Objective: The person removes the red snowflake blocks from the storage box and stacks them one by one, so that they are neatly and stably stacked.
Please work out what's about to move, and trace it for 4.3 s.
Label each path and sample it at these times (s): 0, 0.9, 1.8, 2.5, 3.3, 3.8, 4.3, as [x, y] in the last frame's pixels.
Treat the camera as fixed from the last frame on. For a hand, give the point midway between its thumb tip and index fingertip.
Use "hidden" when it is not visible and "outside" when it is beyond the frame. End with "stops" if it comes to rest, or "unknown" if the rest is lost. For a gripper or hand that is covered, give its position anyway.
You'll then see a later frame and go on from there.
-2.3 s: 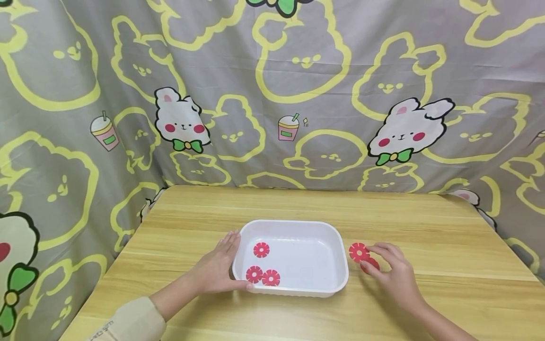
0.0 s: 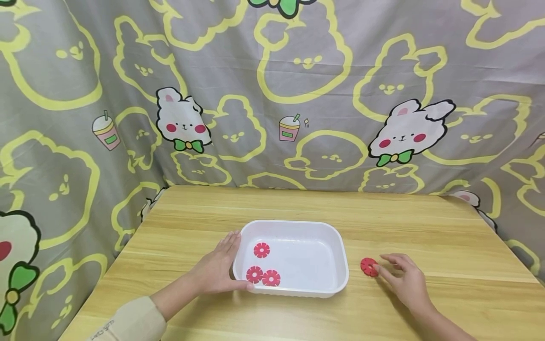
red snowflake block: [271, 278] [271, 278] [271, 278] [271, 278] [272, 277] [282, 269] [289, 254]
right hand: [381, 264] [348, 244] [290, 255] [272, 280] [274, 280] [286, 270] [294, 258]

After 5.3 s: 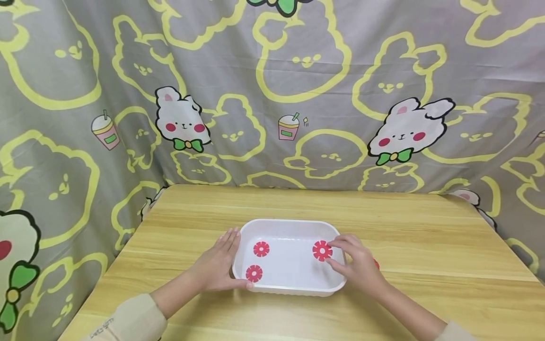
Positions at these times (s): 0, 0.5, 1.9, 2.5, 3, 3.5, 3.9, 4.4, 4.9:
red snowflake block: [322, 251] [346, 248] [370, 264] stops
right hand: [329, 257] [354, 256] [379, 268] [376, 269] [376, 269] [381, 255] [368, 244] [336, 241] [304, 243]

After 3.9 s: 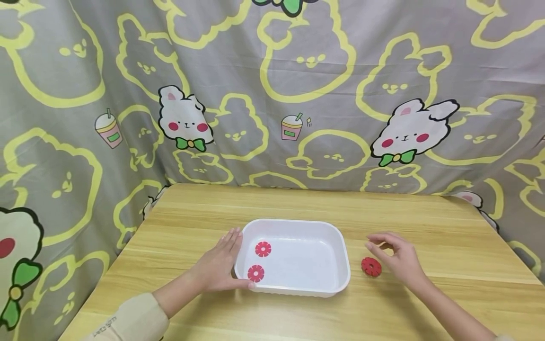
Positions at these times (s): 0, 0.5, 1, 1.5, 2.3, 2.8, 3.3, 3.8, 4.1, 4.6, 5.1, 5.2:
red snowflake block: [256, 274] [256, 274] [256, 274] [256, 274] [256, 274] [255, 272] [255, 273] [258, 272] [259, 270] [265, 261] [281, 255] [283, 255]
right hand: [371, 245] [339, 242] [307, 243] [281, 250] [256, 268] [257, 276] [259, 276] [260, 275] [261, 271] [267, 264] [284, 259] [286, 259]

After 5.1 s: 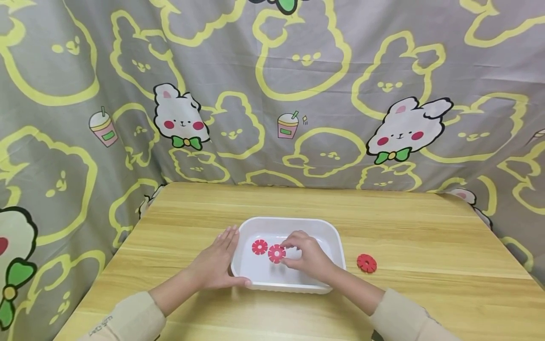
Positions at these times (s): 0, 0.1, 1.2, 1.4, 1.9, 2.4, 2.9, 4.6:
red snowflake block: [277, 253] [280, 253] [316, 250] [322, 248] [340, 249] [358, 252] [367, 259] [366, 262]
right hand: [280, 257] [282, 256] [321, 255] [328, 255] [347, 256] [367, 259] [376, 265] [378, 263]

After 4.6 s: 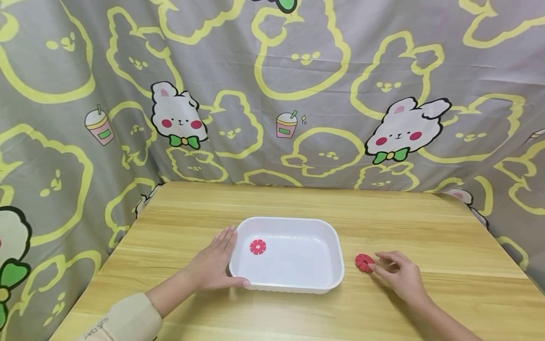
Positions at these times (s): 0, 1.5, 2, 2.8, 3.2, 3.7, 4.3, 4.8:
red snowflake block: [258, 247] [258, 247] [258, 247] [258, 247] [257, 246] [258, 246] [266, 251] [274, 251]
right hand: [376, 263] [317, 230] [291, 229] [259, 237] [261, 245] [261, 249] [268, 254] [277, 254]

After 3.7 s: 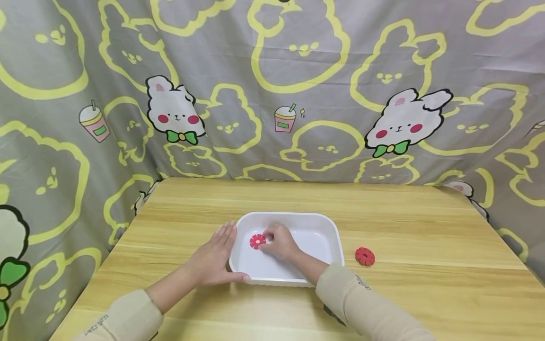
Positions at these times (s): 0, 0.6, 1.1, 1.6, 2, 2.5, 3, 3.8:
red snowflake block: [257, 242] [265, 247] [274, 247] [287, 244] [301, 241] [316, 243] [331, 243] [356, 245]
right hand: [260, 245] [268, 250] [277, 250] [291, 247] [306, 246] [322, 248] [337, 249] [364, 251]

